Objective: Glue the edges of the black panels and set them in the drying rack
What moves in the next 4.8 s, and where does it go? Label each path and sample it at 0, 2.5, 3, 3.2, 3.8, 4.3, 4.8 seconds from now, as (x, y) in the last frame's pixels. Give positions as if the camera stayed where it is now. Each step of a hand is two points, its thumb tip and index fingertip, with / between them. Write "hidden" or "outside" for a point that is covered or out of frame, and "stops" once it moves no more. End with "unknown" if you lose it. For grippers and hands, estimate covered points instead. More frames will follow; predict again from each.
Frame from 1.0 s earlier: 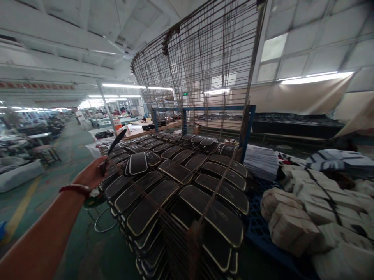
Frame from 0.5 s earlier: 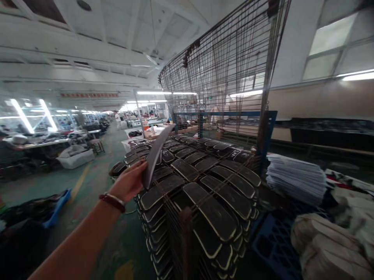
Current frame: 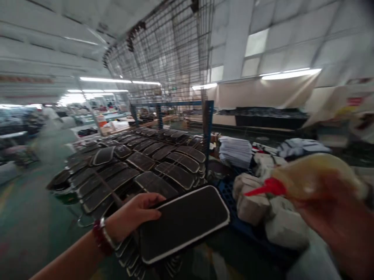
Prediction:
black panel with pale edging: (184, 223) hidden (210, 234) (214, 239) (224, 239) (233, 230) (241, 221)
glue bottle with red nozzle: (310, 179) (298, 199) (305, 219) (307, 228) (305, 243) (317, 262) (358, 272)
right hand: (325, 166)/(313, 164) (311, 193)/(305, 190) (324, 213)/(315, 213) (327, 222)/(317, 223) (320, 238)/(314, 231) (332, 261)/(328, 241) (373, 272)/outside

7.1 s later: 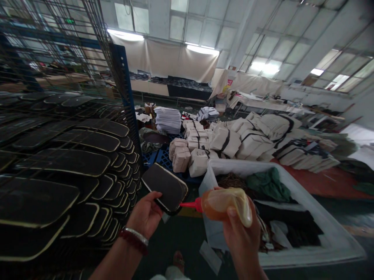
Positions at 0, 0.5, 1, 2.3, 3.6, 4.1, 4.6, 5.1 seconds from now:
black panel with pale edging: (165, 187) (163, 177) (174, 175) (169, 204) (160, 221) (164, 219) (167, 222) (168, 222)
glue bottle with red nozzle: (223, 205) (208, 208) (197, 209) (230, 183) (232, 170) (231, 174) (233, 173) (226, 185)
left hand: (162, 193)/(160, 182) (172, 185)/(168, 182) (188, 190)/(182, 193) (165, 211)/(172, 199) (149, 230)/(162, 212) (158, 228)/(167, 210) (160, 227)/(169, 208) (163, 222)/(171, 204)
right hand: (228, 205)/(235, 193) (217, 202)/(207, 195) (208, 199)/(196, 193) (238, 169)/(225, 169) (241, 164)/(235, 155) (238, 168)/(235, 166) (242, 168)/(239, 167) (234, 180)/(232, 176)

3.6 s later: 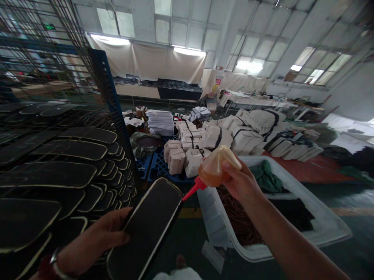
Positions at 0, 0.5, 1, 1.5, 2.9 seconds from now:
black panel with pale edging: (147, 228) (151, 226) (155, 228) (156, 228) (158, 201)
glue bottle with red nozzle: (216, 168) (216, 172) (219, 171) (213, 184) (199, 192)
left hand: (136, 240)/(149, 219) (144, 236)/(155, 216) (147, 235)/(157, 214) (151, 229)/(160, 208) (154, 203)/(153, 194)
right hand: (223, 161)/(219, 153) (222, 166)/(220, 164) (226, 165)/(225, 164) (220, 177)/(219, 174) (206, 185)/(201, 185)

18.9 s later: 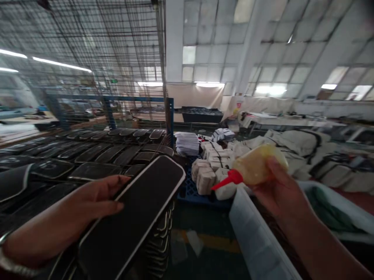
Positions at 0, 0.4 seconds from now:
glue bottle with red nozzle: (256, 166) (285, 176)
black panel with pale edging: (136, 215) (206, 251)
left hand: (125, 210)/(138, 182) (192, 261)/(198, 238)
right hand: (271, 156)/(262, 151) (299, 169)/(283, 158)

